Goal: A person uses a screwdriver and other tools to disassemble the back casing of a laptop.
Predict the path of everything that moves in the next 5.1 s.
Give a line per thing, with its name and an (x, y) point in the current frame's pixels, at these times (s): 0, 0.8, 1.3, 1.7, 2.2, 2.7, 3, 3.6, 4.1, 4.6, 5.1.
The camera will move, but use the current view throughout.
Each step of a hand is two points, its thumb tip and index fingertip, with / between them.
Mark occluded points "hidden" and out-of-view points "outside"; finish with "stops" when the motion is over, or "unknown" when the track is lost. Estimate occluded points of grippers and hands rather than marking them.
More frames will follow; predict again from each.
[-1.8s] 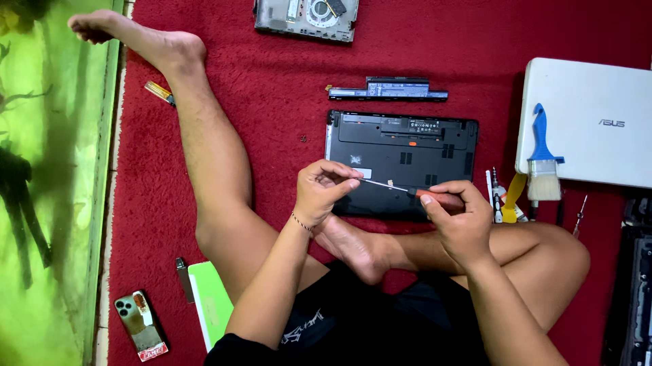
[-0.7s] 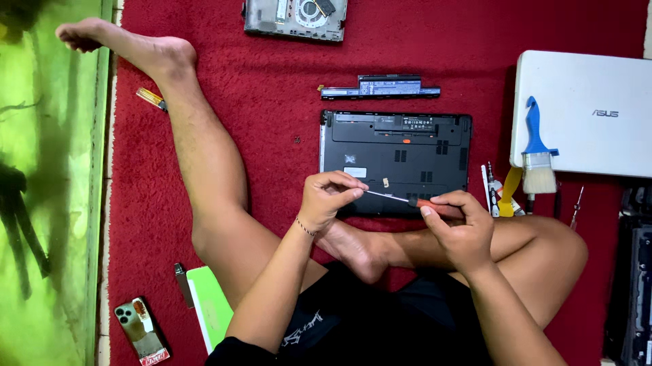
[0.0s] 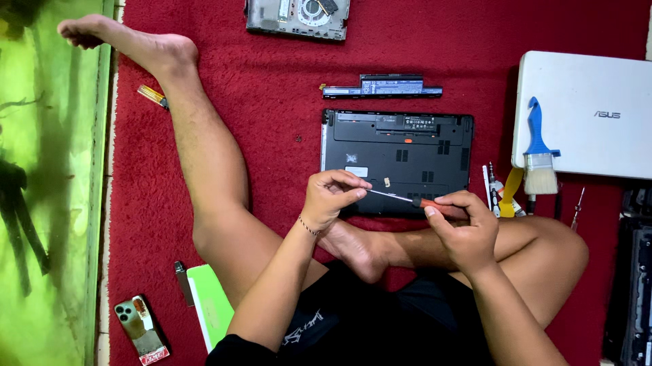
orange-handled screwdriver: (419, 202) (414, 197) (356, 101) (340, 99) hidden hidden hidden hidden hidden hidden hidden
left hand: (367, 194)/(358, 186) (363, 193)/(357, 178) (326, 142)/(320, 119) (327, 141)/(327, 116) (325, 140)/(325, 116) (317, 99)/(316, 69) (322, 103)/(319, 62) (339, 106)/(296, 47) (330, 104)/(316, 64) (303, 140)/(304, 133) (301, 137)/(302, 134)
right hand: (429, 208)/(438, 202) (424, 203)/(432, 196) (354, 101)/(361, 95) (340, 100)/(347, 92) (334, 104)/(334, 92) (309, 92)/(327, 76) (308, 88)/(338, 91) (330, 89)/(335, 89) (320, 101)/(317, 63) (321, 102)/(336, 89) (329, 95)/(333, 84)

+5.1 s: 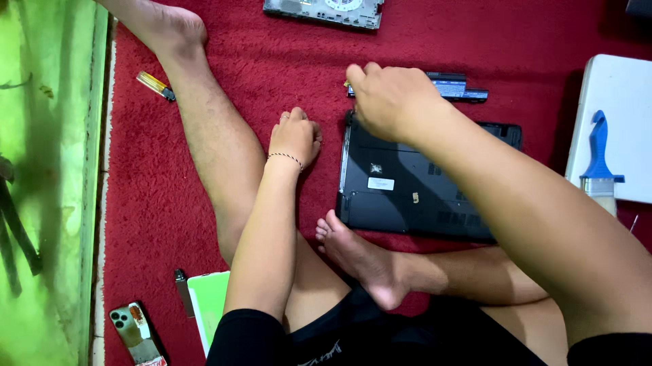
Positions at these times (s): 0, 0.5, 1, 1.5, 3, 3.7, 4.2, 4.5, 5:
orange-handled screwdriver: hidden hidden (385, 100) (407, 117) (392, 111) (367, 112) hidden hidden hidden
left hand: (317, 140)/(318, 137) (320, 134)/(324, 129) (339, 132)/(344, 123) (352, 135)/(353, 125) (337, 131)/(342, 118) (335, 139)/(346, 126) (355, 128)/(340, 69) (350, 117)/(332, 60) (366, 120)/(347, 62)
right hand: (357, 99)/(362, 86) (338, 110)/(354, 87) (381, 113)/(390, 96) (431, 115)/(434, 104) (410, 110)/(410, 95) (372, 112)/(372, 104) (352, 117)/(360, 95) (342, 114)/(355, 89) (338, 97)/(363, 97)

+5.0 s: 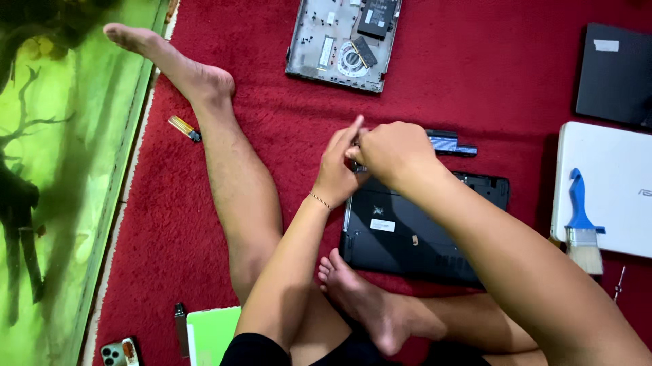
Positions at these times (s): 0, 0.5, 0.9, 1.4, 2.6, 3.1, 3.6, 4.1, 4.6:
orange-handled screwdriver: hidden hidden hidden hidden (447, 249) (442, 233) (467, 229) (458, 229) (461, 233)
left hand: (373, 167)/(360, 119) (366, 165)/(351, 116) (367, 167)/(356, 116) (331, 176)/(323, 144) (320, 184)/(323, 182) (360, 184)/(362, 180) (393, 201)/(393, 197) (395, 209)/(392, 199) (401, 216)/(399, 207)
right hand: (352, 147)/(373, 148) (364, 156)/(369, 136) (369, 164)/(366, 148) (364, 154)/(362, 156) (451, 255)/(458, 248) (453, 244)/(462, 230) (481, 233)/(492, 233) (472, 234)/(487, 227) (469, 238)/(485, 232)

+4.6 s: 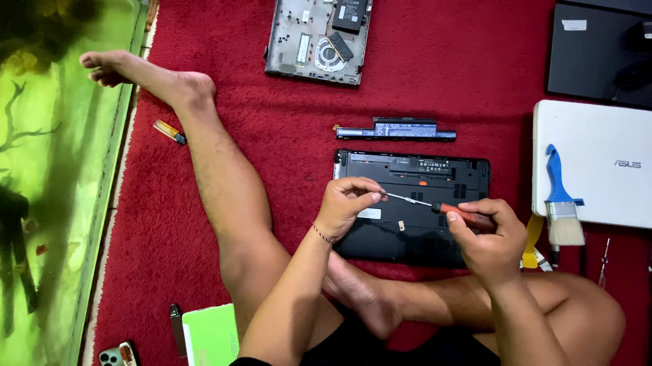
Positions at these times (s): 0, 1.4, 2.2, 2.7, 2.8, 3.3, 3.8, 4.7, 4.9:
orange-handled screwdriver: (439, 207) (404, 157) hidden hidden hidden hidden hidden hidden hidden
left hand: (382, 197)/(379, 188) (379, 184)/(381, 165) (403, 166)/(379, 105) (406, 163)/(396, 111) (401, 162)/(391, 113) (399, 166)/(390, 118) (396, 167)/(392, 126) (402, 165)/(402, 150) (404, 163)/(406, 142)
right hand: (447, 212)/(460, 204) (405, 159)/(415, 154) (403, 153)/(405, 139) (390, 145)/(409, 147) (397, 152)/(409, 141) (411, 151)/(414, 148) (397, 164)/(403, 140) (397, 145)/(421, 152) (402, 147)/(415, 144)

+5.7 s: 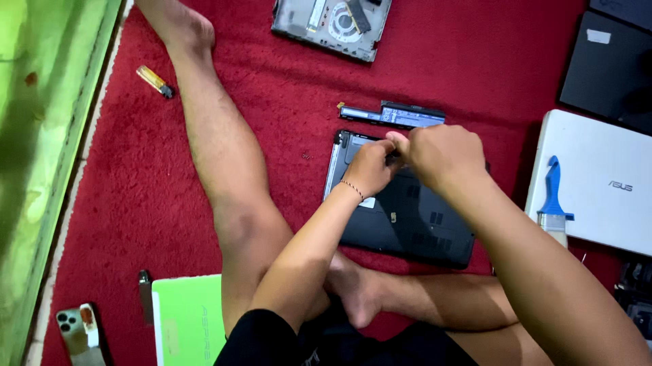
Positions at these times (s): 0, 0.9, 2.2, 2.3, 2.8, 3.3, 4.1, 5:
orange-handled screwdriver: hidden hidden (443, 178) (450, 195) (464, 202) (475, 199) (455, 199) (449, 209)
left hand: (401, 160)/(398, 156) (407, 161)/(407, 153) (295, 162)/(299, 160) (302, 159)/(307, 156) (307, 161)/(304, 159) (307, 163)/(305, 158) (312, 165)/(311, 162) (406, 197)/(403, 186)
right hand: (401, 137)/(424, 151) (410, 144)/(429, 145) (448, 182)/(453, 179) (459, 202)/(462, 194) (471, 208)/(478, 202) (478, 205)/(487, 199) (458, 206)/(469, 199) (455, 212)/(466, 208)

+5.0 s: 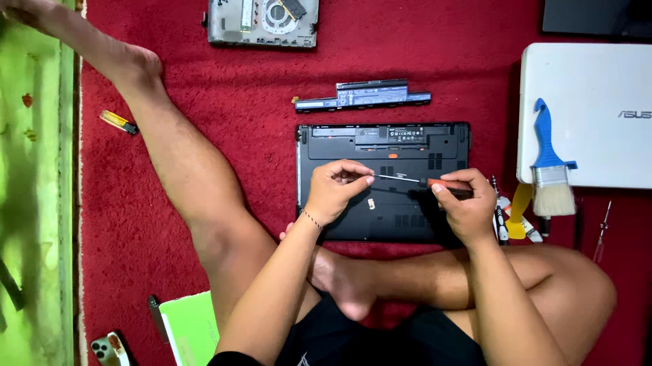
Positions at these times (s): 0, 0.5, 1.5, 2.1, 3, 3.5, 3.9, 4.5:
orange-handled screwdriver: (427, 182) (426, 183) (494, 141) (481, 136) (467, 150) (474, 158) hidden hidden
left hand: (372, 180)/(367, 170) (372, 184)/(368, 172) (362, 181)/(360, 149) (362, 181)/(357, 150) (358, 163)/(340, 147) (355, 169)/(341, 154) (356, 167)/(342, 147) (256, 165)/(261, 161)
right hand: (434, 184)/(445, 177) (434, 185)/(444, 177) (501, 145)/(508, 140) (479, 142)/(495, 139) (469, 161)/(492, 155) (475, 171)/(505, 167) (459, 142)/(498, 139) (455, 135)/(493, 137)

